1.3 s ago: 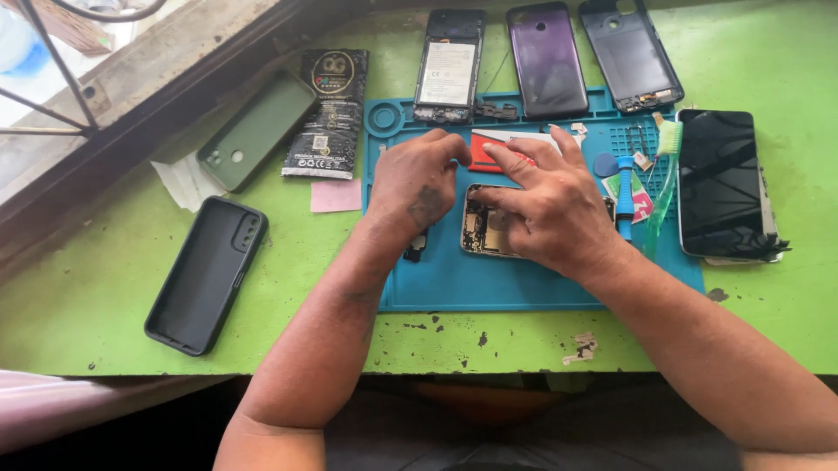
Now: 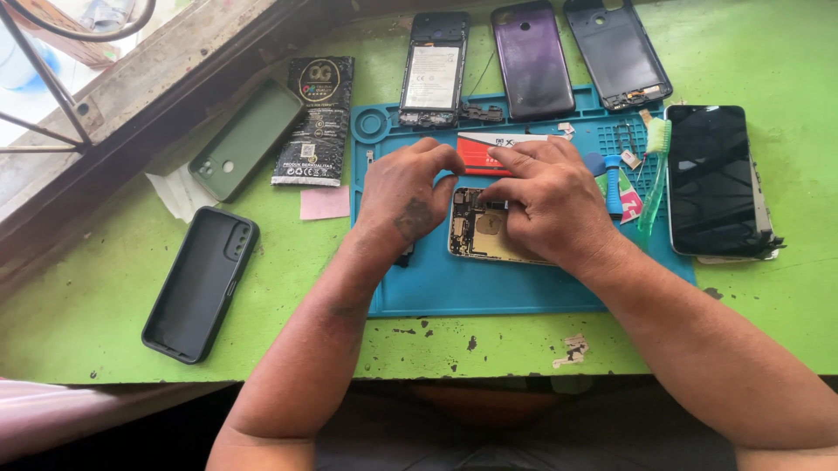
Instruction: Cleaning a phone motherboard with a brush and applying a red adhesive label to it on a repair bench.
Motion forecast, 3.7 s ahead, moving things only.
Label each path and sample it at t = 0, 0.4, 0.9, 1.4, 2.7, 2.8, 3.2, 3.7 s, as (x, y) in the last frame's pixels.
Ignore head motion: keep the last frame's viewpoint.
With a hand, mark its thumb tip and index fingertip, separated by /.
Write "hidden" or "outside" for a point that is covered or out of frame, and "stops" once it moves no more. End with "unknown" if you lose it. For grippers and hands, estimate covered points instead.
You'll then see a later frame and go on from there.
left hand: (452, 178)/(459, 173) (438, 179)/(448, 164) (461, 248)/(457, 180) (464, 266)/(470, 174) (461, 252)/(456, 208) (461, 250)/(458, 208) (461, 246)/(460, 208) (457, 238)/(458, 206)
right hand: (512, 189)/(490, 199) (490, 218)/(488, 192) (514, 259)/(486, 186) (511, 279)/(474, 185) (529, 256)/(484, 216) stops

